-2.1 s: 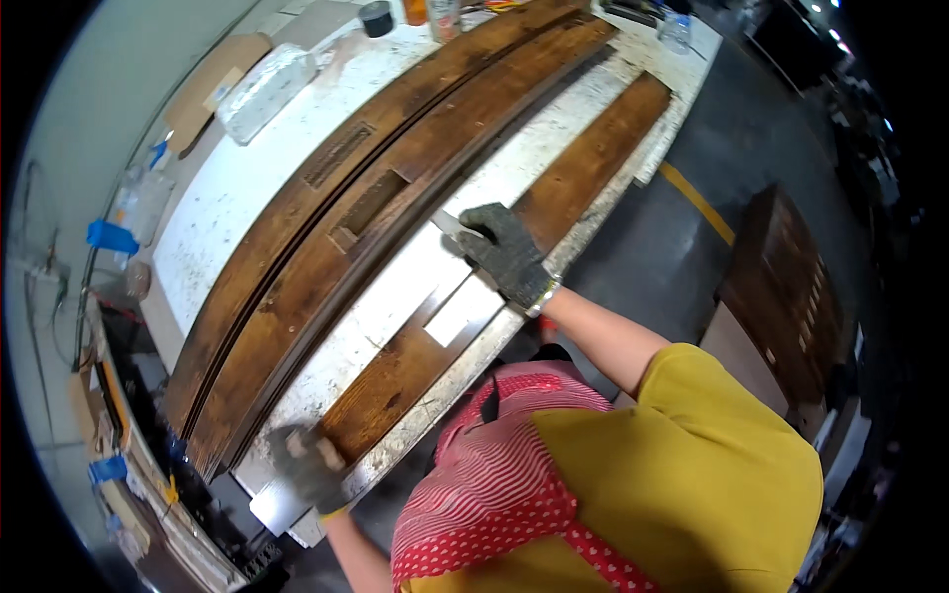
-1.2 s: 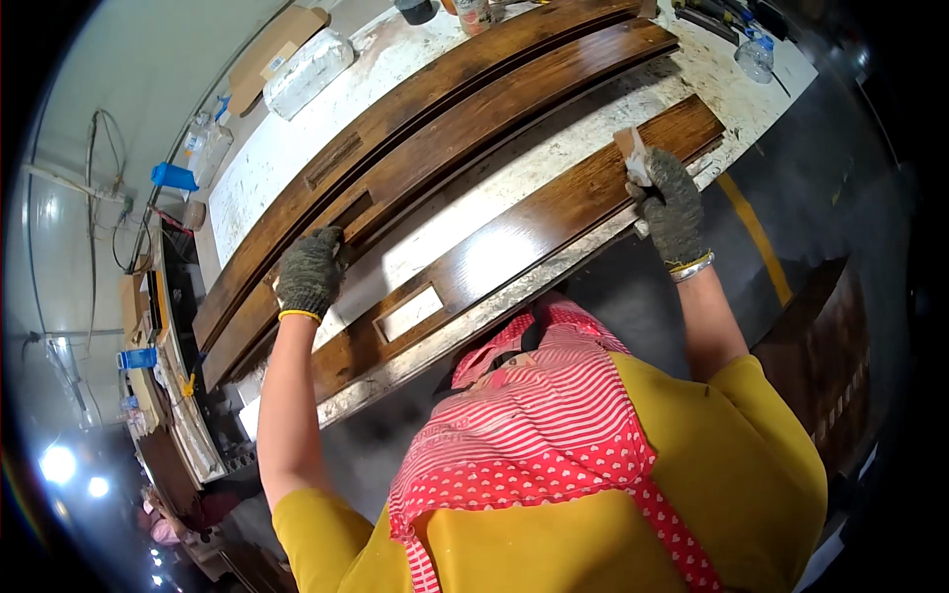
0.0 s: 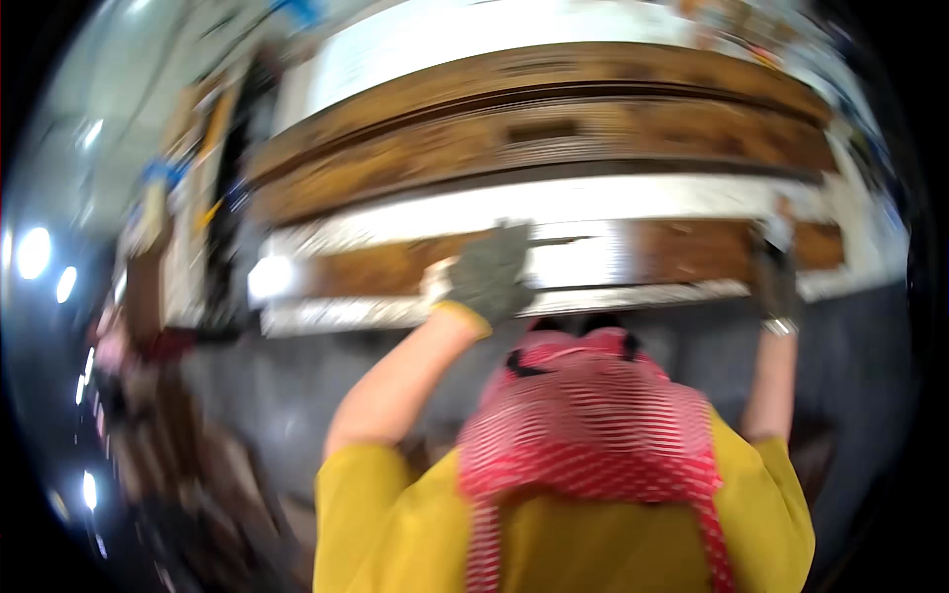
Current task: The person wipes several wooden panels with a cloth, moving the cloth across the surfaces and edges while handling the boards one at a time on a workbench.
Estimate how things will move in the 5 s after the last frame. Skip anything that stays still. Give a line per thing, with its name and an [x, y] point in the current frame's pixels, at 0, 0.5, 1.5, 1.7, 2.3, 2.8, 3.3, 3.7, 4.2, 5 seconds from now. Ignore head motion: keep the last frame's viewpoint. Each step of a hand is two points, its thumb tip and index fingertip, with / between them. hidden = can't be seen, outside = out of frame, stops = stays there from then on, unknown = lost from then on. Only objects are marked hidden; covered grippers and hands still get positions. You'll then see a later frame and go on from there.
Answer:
stained white cloth: [437, 280] [572, 253] [666, 255] [663, 255] [667, 259] [666, 265] [400, 285] [412, 289] [423, 283] [428, 282]
small scraper with taped handle: [780, 219] [852, 283] [834, 269] [846, 271] [804, 280] [809, 278] [751, 286] [778, 274] [769, 279] [637, 295]
left hand: [531, 289]/[523, 228] [584, 261]/[588, 214] [676, 246]/[674, 206] [672, 244]/[671, 205] [682, 245]/[675, 206] [685, 246]/[678, 206] [425, 244]/[416, 222] [432, 259]/[426, 226] [442, 267]/[437, 226] [444, 256]/[438, 225]
right hand: [755, 236]/[753, 229] [839, 294]/[847, 280] [836, 274]/[836, 256] [843, 285]/[847, 269] [801, 294]/[817, 267] [807, 288]/[822, 274] [751, 295]/[771, 274] [771, 283]/[787, 271] [756, 286]/[772, 272] [641, 301]/[654, 276]

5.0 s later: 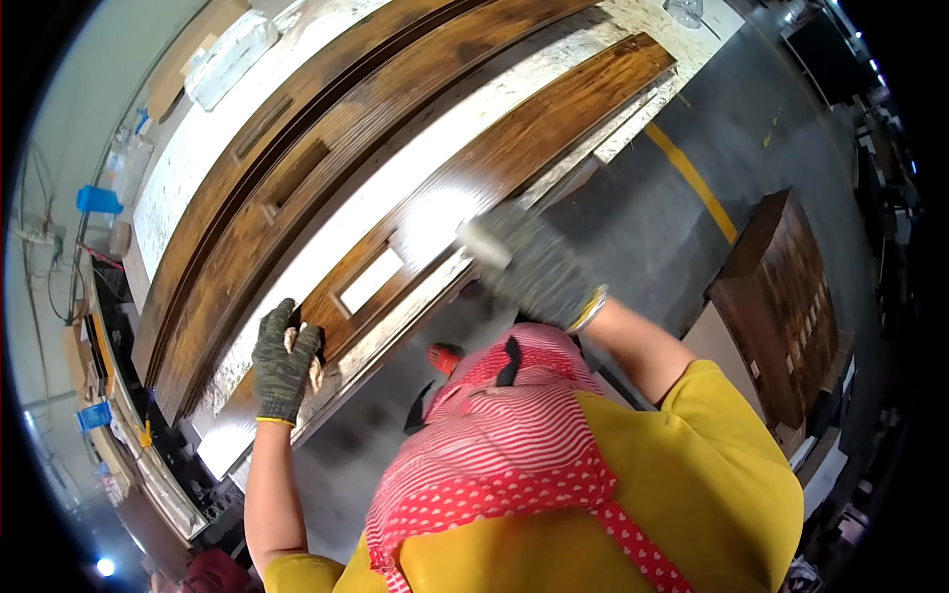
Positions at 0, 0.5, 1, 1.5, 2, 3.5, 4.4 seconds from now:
stained white cloth: [311, 365] [249, 433] [247, 426] [247, 430] [213, 454] [218, 490] [254, 483]
small scraper with taped handle: [483, 245] [423, 298] [397, 314] [338, 362] [283, 412] [198, 438] [201, 444]
left hand: [307, 334]/[288, 311] [238, 407]/[228, 389] [240, 403]/[227, 386] [238, 405]/[226, 386] [213, 440]/[206, 420] [213, 477]/[201, 464] [259, 463]/[242, 441]
right hand: [491, 247]/[486, 216] [432, 300]/[429, 271] [408, 317]/[401, 284] [347, 372]/[343, 341] [296, 419]/[290, 398] [194, 447]/[199, 431] [202, 440]/[200, 442]

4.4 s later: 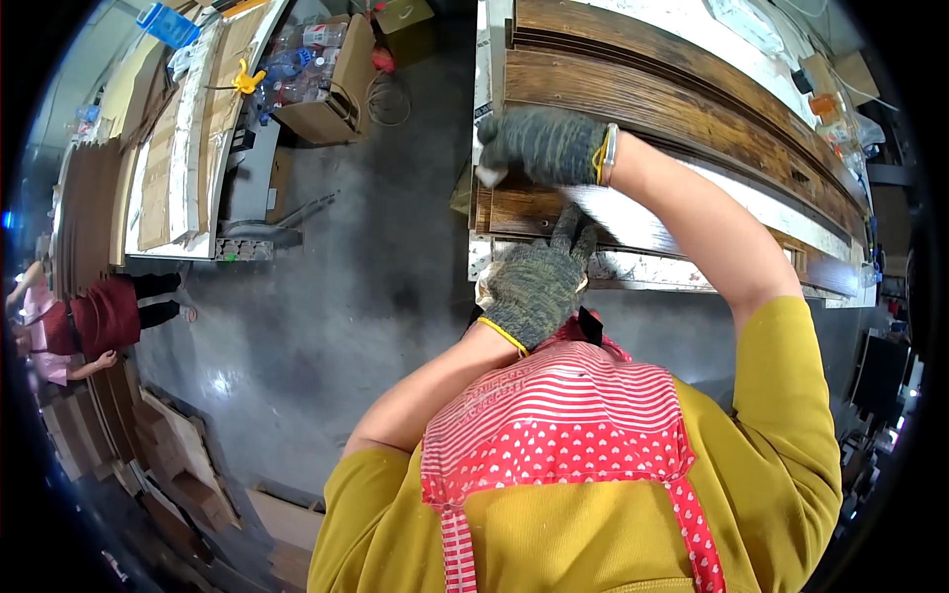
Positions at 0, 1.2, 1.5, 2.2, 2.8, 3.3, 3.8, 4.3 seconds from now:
stained white cloth: [489, 285] [565, 272] [574, 257] [591, 275] [582, 265] [635, 255] [609, 260] [610, 256]
small scraper with taped handle: [489, 170] [697, 203] [685, 199] [633, 178] [623, 181] [711, 199] [706, 204] [780, 228]
left hand: [578, 274]/[583, 233] [571, 274]/[576, 231] [596, 247]/[588, 222] [655, 255]/[646, 232] [654, 259]/[647, 238] [643, 246]/[634, 228] [622, 229]/[605, 212] [624, 231]/[608, 218]
right hand: [510, 171]/[492, 168] [701, 213]/[698, 202] [694, 208]/[695, 199] [646, 180]/[637, 165] [637, 190]/[632, 181] [719, 202]/[715, 194] [713, 204]/[707, 199] [783, 227]/[780, 223]

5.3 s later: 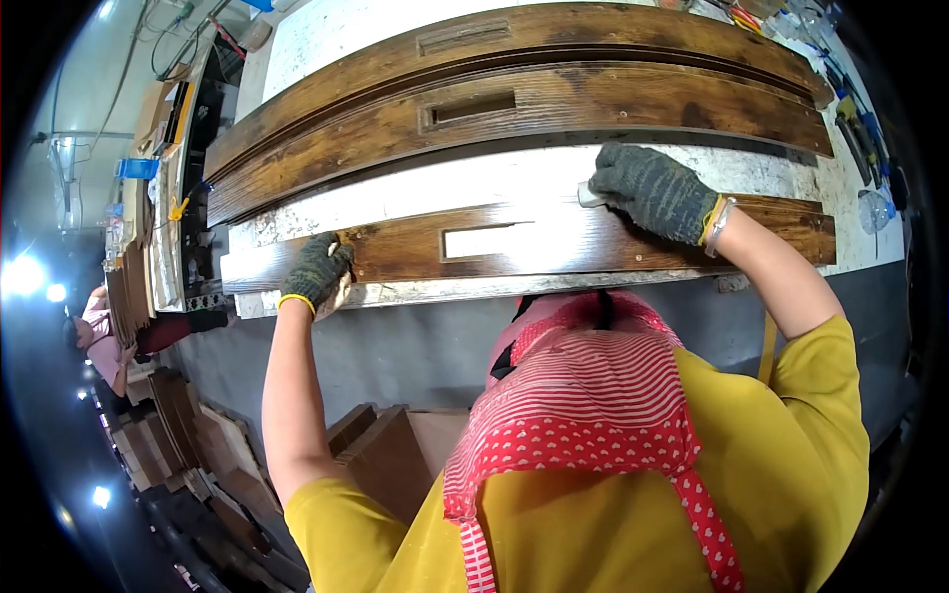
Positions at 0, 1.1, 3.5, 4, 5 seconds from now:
stained white cloth: [340, 288] [554, 243] [590, 277] [576, 278] [738, 208]
small scraper with taped handle: [590, 194] [713, 201] [815, 216] [844, 227] [824, 210]
left hand: [346, 247]/[339, 246] [560, 255]/[554, 238] [615, 247]/[604, 233] [604, 243]/[594, 229] [750, 213]/[746, 204]
right hand: [593, 199]/[592, 190] [707, 201]/[710, 196] [821, 218]/[826, 222] [842, 233]/[845, 225] [829, 225]/[827, 212]

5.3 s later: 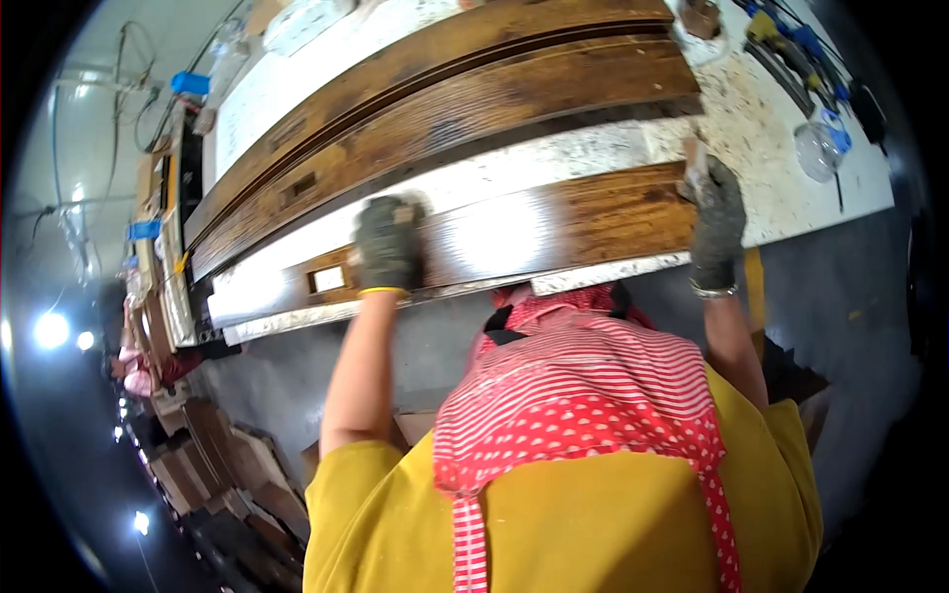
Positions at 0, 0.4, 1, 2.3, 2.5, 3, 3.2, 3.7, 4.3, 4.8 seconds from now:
stained white cloth: [403, 208] [451, 232] [523, 223] [237, 294] [221, 333] [231, 297] [254, 301] [288, 290] [419, 244] [692, 221]
small scraper with taped handle: [694, 163] [706, 165] [703, 151] [675, 156] [690, 154] [662, 151] [621, 153] [547, 146] [737, 145] [772, 206]
left hand: [413, 214]/[410, 213] [488, 209]/[484, 208] [547, 259]/[543, 234] [252, 295]/[239, 287] [220, 324]/[216, 324] [228, 290]/[228, 287] [255, 288]/[252, 280] [286, 289]/[283, 279] [417, 273]/[425, 257] [685, 243]/[723, 214]
right hand: [703, 179]/[704, 162] [709, 176]/[708, 159] [707, 182]/[706, 150] [683, 157]/[696, 142] [694, 160]/[709, 147] [668, 175]/[670, 153] [632, 178]/[637, 157] [541, 156]/[556, 149] [757, 160]/[748, 148] [758, 219]/[770, 213]

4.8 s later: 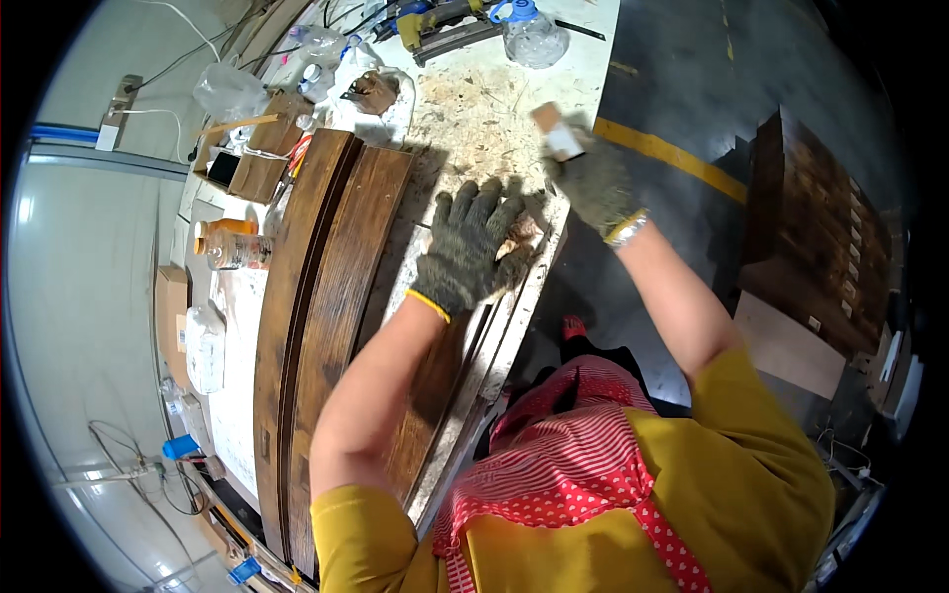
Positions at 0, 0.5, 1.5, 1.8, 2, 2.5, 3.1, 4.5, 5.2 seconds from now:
stained white cloth: [516, 234] [463, 156] [484, 291] [503, 217] [505, 297] [404, 189] [328, 488] [335, 513] [378, 544]
small scraper with taped handle: [556, 130] [627, 175] [386, 428] [377, 417] [375, 411] [370, 406] [395, 343] [387, 234] [445, 297]
long wooden panel with slot: [304, 452] [304, 452] [304, 452] [304, 452] [304, 452] [304, 452] [306, 464] [377, 444] [399, 474]
left hand: [533, 252]/[527, 198] [488, 152]/[481, 150] [481, 296]/[503, 280] [489, 248]/[509, 215] [492, 291]/[519, 272] [412, 143]/[403, 138] [330, 481]/[316, 473] [349, 491]/[347, 488] [394, 517]/[389, 514]
right hand: [559, 155]/[562, 135] [614, 203]/[625, 181] [392, 434]/[395, 413] [384, 422]/[384, 407] [384, 413]/[369, 392] [381, 405]/[377, 393] [415, 351]/[393, 333] [410, 232]/[391, 229] [462, 301]/[446, 294]

